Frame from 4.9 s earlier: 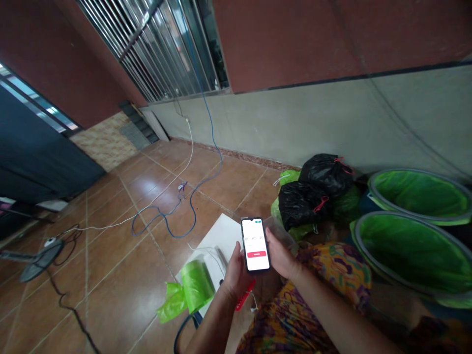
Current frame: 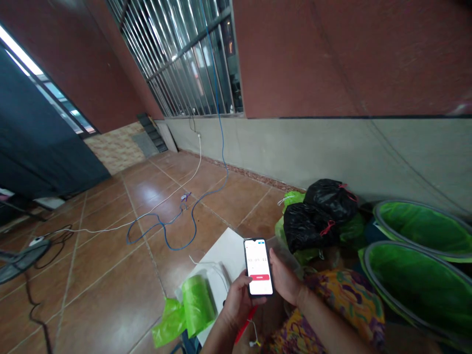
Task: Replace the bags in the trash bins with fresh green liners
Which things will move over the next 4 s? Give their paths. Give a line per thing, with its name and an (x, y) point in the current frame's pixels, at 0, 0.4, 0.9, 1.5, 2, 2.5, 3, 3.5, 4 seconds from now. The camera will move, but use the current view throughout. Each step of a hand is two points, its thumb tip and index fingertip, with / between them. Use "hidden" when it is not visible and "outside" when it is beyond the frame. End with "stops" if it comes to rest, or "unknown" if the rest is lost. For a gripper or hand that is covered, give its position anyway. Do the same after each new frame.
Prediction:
right hand: (267, 250)/(252, 255) (265, 251)/(250, 255) (267, 251)/(251, 256) (264, 252)/(251, 262) (262, 253)/(249, 262) (261, 256)/(247, 267) (262, 254)/(251, 263) (263, 254)/(252, 267) (265, 250)/(252, 260)

